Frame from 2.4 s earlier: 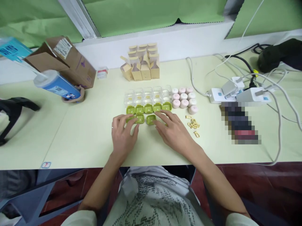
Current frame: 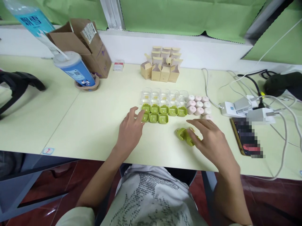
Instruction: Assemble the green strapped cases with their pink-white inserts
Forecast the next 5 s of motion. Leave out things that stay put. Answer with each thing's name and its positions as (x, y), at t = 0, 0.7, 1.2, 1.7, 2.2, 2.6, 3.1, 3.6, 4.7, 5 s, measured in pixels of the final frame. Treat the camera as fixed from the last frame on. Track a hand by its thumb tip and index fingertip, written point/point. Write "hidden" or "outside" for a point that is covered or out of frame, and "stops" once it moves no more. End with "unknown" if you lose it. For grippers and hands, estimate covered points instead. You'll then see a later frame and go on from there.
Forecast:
green plastic case shell: (182, 133) (196, 121) (176, 128) (173, 131) (175, 134) (174, 131) (179, 135) (174, 127) (170, 126) (177, 121)
small yellow strap loop: hidden hidden hidden (177, 132) (178, 133) (175, 132) (177, 138) (159, 125) hidden hidden
left hand: (140, 122)/(144, 112) (142, 122)/(145, 113) (169, 138)/(171, 119) (170, 141)/(169, 123) (172, 143)/(171, 125) (171, 141)/(170, 123) (172, 146)/(176, 127) (167, 136)/(169, 121) (163, 132)/(167, 122) (143, 121)/(141, 111)
right hand: (188, 130)/(185, 122) (188, 127)/(188, 115) (175, 133)/(172, 122) (175, 135)/(175, 131) (176, 137)/(177, 133) (174, 136)/(177, 133) (179, 141)/(172, 128) (176, 128)/(166, 128) (175, 132)/(172, 134) (183, 125)/(180, 128)

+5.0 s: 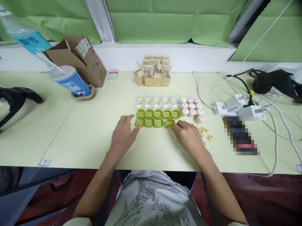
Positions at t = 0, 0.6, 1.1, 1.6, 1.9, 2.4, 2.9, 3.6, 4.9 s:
green plastic case shell: hidden hidden (187, 139) (161, 132) (159, 134) (159, 135) (160, 137) (160, 138) (165, 137)
small yellow strap loop: hidden hidden hidden (172, 132) (166, 134) (166, 136) (165, 138) hidden hidden
left hand: (138, 127)/(135, 117) (140, 128)/(137, 118) (146, 128)/(148, 121) (162, 138)/(162, 127) (164, 143)/(162, 128) (165, 145)/(163, 128) (165, 147)/(164, 129) (166, 149)/(165, 129) (165, 144)/(167, 130)
right hand: (177, 127)/(175, 131) (173, 127)/(172, 129) (186, 144)/(182, 136) (165, 137)/(165, 127) (168, 137)/(168, 136) (165, 136)/(165, 138) (164, 143)/(168, 139) (162, 139)/(166, 131) (175, 143)/(167, 144)

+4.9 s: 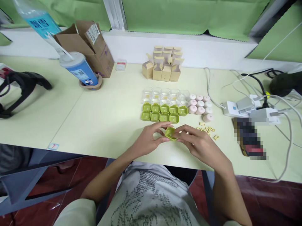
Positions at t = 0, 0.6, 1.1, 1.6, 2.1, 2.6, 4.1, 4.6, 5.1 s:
green plastic case shell: (171, 133) (185, 119) stops
left hand: (171, 139)/(173, 125) (142, 116)/(140, 107) (145, 118)/(140, 107) (143, 124)/(143, 118) (139, 128)/(141, 125) (141, 128)/(143, 127) unknown
right hand: (181, 139)/(173, 140) (193, 125)/(185, 125) (192, 123)/(188, 122) (196, 139)/(205, 126) (194, 134)/(194, 124) (194, 135)/(190, 128) (199, 135)/(198, 127) (197, 135)/(199, 127) (200, 135)/(201, 131)

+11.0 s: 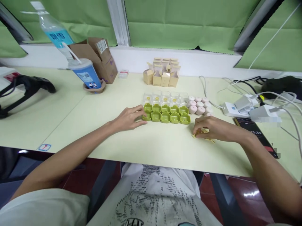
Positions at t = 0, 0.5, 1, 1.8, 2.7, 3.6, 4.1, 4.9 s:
green plastic case shell: (146, 117) (149, 116) (165, 122) (160, 126) (161, 131) (158, 131) (162, 127) (162, 125)
small yellow strap loop: (194, 136) (193, 113) (168, 123) hidden hidden hidden (170, 130) (167, 126)
left hand: (146, 122)/(144, 118) (154, 120)/(155, 117) (168, 131)/(168, 111) (168, 135)/(169, 118) (170, 142)/(171, 120) (172, 142)/(170, 120) (172, 139)/(169, 118) (172, 138)/(168, 116)
right hand: (193, 134)/(195, 137) (193, 117)/(195, 114) (172, 127)/(171, 128) (170, 134)/(165, 135) (169, 138)/(167, 141) (170, 138)/(166, 139) (173, 129)/(170, 131) (172, 129)/(173, 126)

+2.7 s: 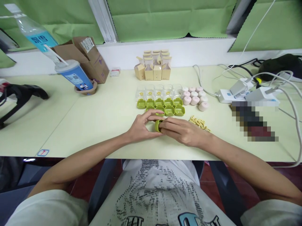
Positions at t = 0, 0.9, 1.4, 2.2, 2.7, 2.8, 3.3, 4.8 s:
green plastic case shell: (159, 126) (157, 126) (160, 123) (160, 120) (167, 124) (167, 126) (168, 126) (175, 105)
left hand: (165, 136)/(164, 113) (166, 136)/(163, 114) (166, 133)/(160, 112) (165, 132)/(160, 109) (161, 122)/(160, 116) (162, 121)/(159, 121) (161, 118)/(157, 121) (143, 115)/(144, 109)
right hand: (163, 132)/(162, 135) (163, 132)/(160, 133) (166, 122)/(162, 125) (165, 123)/(164, 119) (162, 128)/(166, 119) (161, 130)/(164, 122) (163, 131)/(165, 122) (174, 109)/(171, 99)

